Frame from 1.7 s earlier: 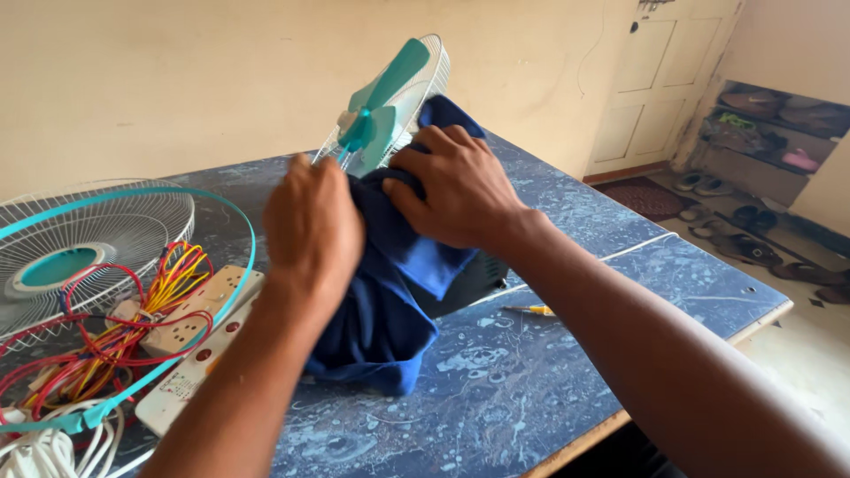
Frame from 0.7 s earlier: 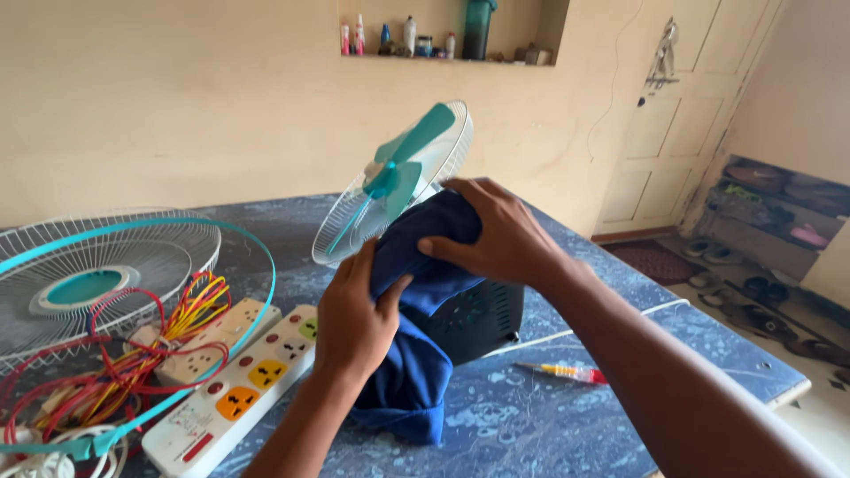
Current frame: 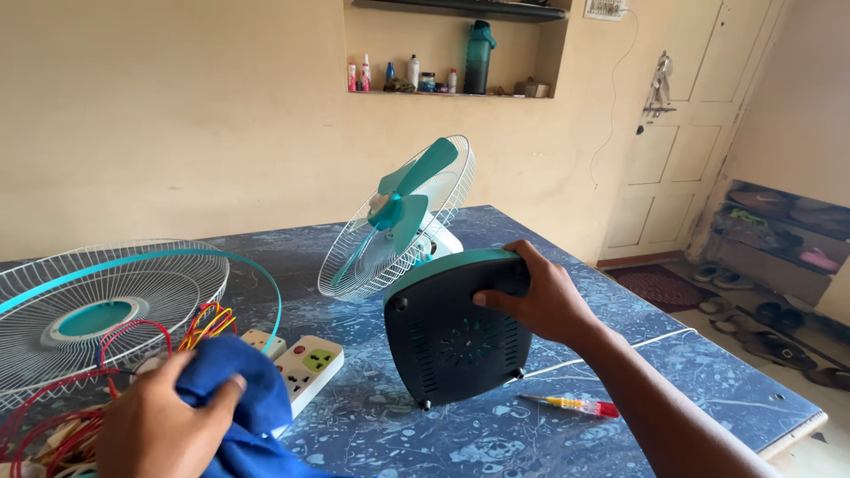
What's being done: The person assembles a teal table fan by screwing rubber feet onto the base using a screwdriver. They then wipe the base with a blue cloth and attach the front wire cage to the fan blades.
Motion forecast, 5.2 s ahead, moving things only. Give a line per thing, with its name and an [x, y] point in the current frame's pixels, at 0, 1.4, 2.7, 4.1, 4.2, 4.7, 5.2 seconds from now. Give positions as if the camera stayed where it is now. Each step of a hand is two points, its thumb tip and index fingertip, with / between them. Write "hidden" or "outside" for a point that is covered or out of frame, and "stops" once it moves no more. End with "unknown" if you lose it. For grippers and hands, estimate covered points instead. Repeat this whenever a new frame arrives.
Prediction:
teal table fan: [428, 259] [427, 229] [426, 179] [453, 194] [454, 207] [452, 222] [509, 233]
blue cloth: [239, 405] hidden hidden [211, 459] stops
left hand: [236, 376]/[193, 346] [378, 242]/[391, 241] [399, 223]/[387, 203] [394, 297]/[386, 279] [396, 303]/[389, 290] [393, 313]/[383, 301] [460, 387]/[429, 338]
right hand: [477, 300]/[501, 257] [476, 291]/[502, 256] [522, 323]/[526, 299] [523, 449]/[511, 421] [506, 435]/[498, 412] [505, 404]/[517, 347] [539, 436]/[552, 334]

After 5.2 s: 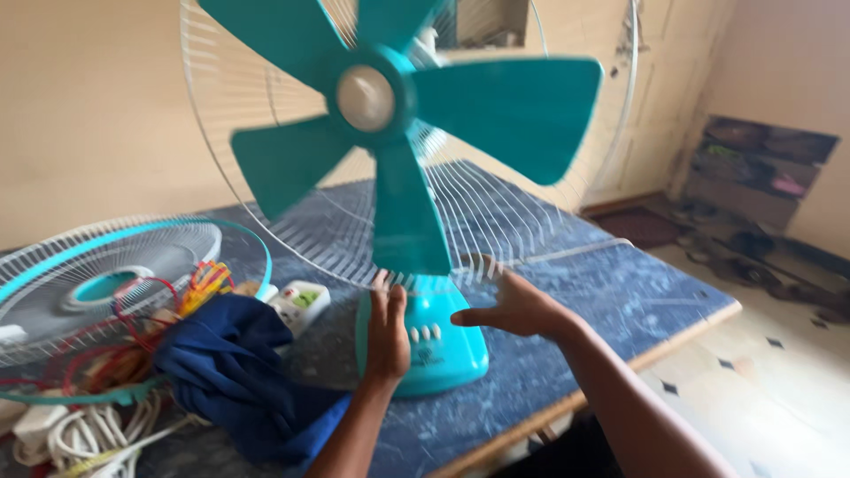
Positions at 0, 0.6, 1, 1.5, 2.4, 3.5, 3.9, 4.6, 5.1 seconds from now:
teal table fan: [405, 173] [417, 189] [416, 167] [409, 167] [394, 157] stops
blue cloth: [239, 372] [239, 372] [239, 372] [239, 372] [239, 372] [317, 353] [345, 385] [334, 389] hidden
teal plastic rim ring: [120, 308] [120, 308] [120, 308] [120, 308] [120, 308] [146, 325] [134, 272] [101, 248] [114, 261]
left hand: [398, 288]/[384, 266] [460, 330]/[406, 276] [447, 309]/[405, 252] [428, 305]/[399, 246] [230, 269]/[207, 256] [28, 385]/[6, 398] outside outside outside
right hand: [461, 320]/[477, 254] [539, 321]/[545, 322] [540, 319]/[553, 316] [536, 324]/[546, 317] [447, 336]/[445, 320] [388, 319]/[380, 307] [377, 370]/[365, 343] [360, 377]/[369, 335] [290, 350]/[333, 318]

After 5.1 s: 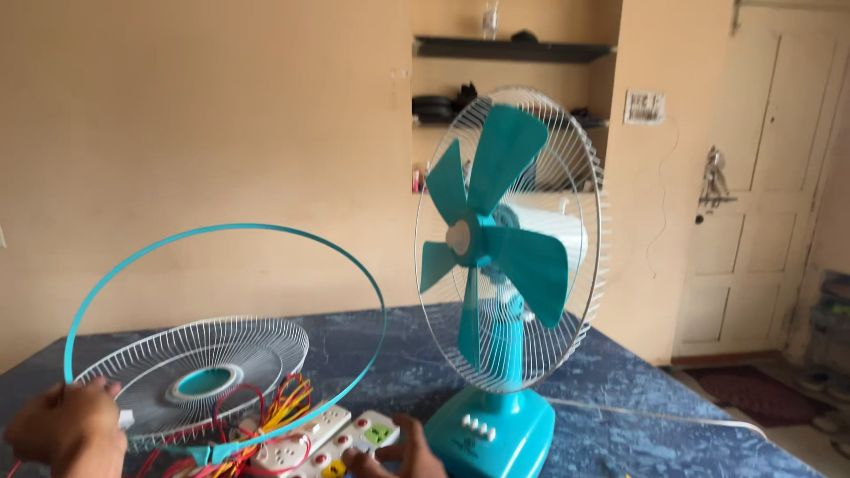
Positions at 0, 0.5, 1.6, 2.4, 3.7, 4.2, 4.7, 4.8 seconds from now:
teal plastic rim ring: [226, 339] [277, 294] [482, 207] [502, 193] [520, 206] [519, 207] [525, 204] [529, 204]
left hand: [85, 380]/[80, 375] [202, 375]/[191, 372] [426, 324]/[429, 328] [418, 297]/[429, 303] [414, 303]/[423, 311] [415, 303]/[423, 306] stops
right hand: [360, 458]/[404, 427] [331, 356]/[383, 315] [556, 171]/[562, 107] [590, 130]/[584, 80] [566, 103]/[567, 75] [555, 109]/[555, 82] [561, 111]/[546, 78] [565, 110]/[551, 79]

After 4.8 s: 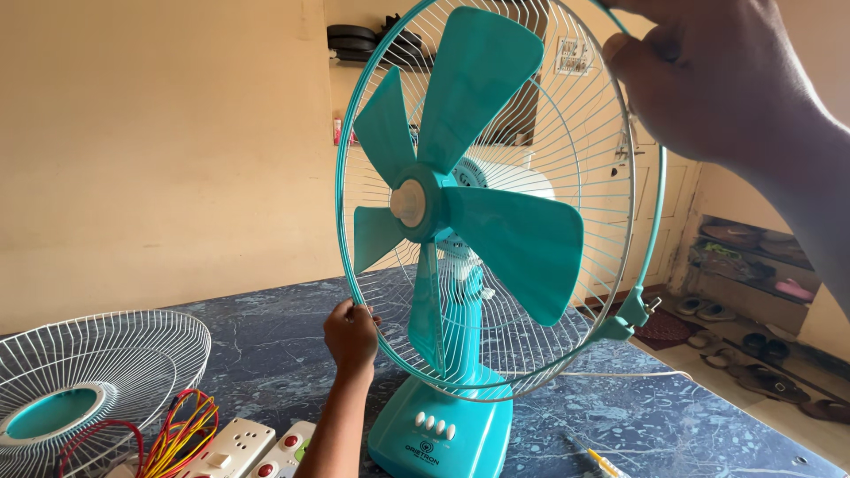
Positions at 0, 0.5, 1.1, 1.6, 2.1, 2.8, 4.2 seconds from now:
teal plastic rim ring: [501, 181] [500, 179] [490, 191] [485, 218] [498, 230] [502, 226] [524, 201]
left hand: [360, 307]/[371, 305] [361, 303]/[371, 304] [358, 305]/[371, 315] [355, 309]/[352, 299] [358, 312]/[353, 308] [358, 311]/[353, 308] [370, 324]/[376, 320]
right hand: [617, 44]/outside [614, 46]/[603, 0] [595, 55]/[595, 9] [589, 62]/[590, 16] [572, 52]/[574, 19] [590, 43]/[579, 14] [624, 60]/[625, 38]

